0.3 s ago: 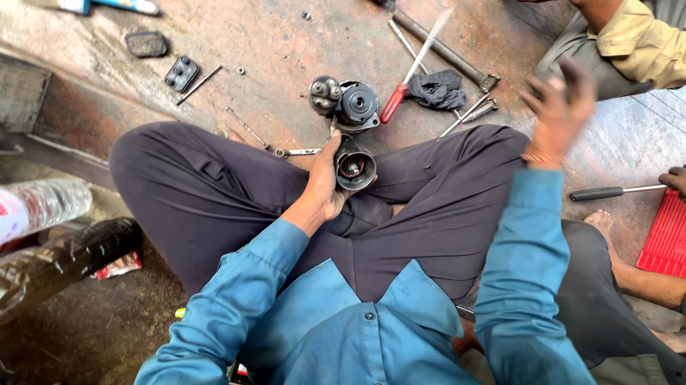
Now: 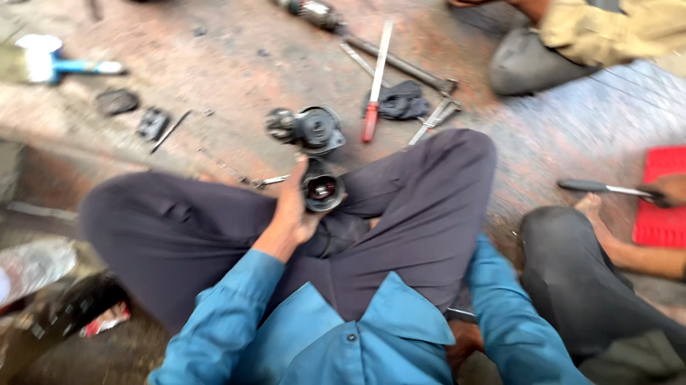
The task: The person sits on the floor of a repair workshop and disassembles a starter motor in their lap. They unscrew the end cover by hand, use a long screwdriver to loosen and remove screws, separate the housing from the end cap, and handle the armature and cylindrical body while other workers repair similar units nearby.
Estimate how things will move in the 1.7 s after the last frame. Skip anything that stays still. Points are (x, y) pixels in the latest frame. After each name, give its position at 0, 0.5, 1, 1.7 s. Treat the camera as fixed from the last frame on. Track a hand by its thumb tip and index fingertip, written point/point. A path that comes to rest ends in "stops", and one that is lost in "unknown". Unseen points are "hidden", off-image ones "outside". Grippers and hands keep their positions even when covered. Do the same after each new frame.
black cylindrical starter motor housing: (322, 188) (311, 189) (317, 190) (330, 240)
left hand: (300, 158)/(320, 165) (293, 158)/(313, 169) (298, 158)/(318, 171) (334, 232)/(324, 215)
right hand: (437, 154)/(443, 145) (402, 147)/(409, 134) (395, 139)/(403, 119) (398, 164)/(400, 143)

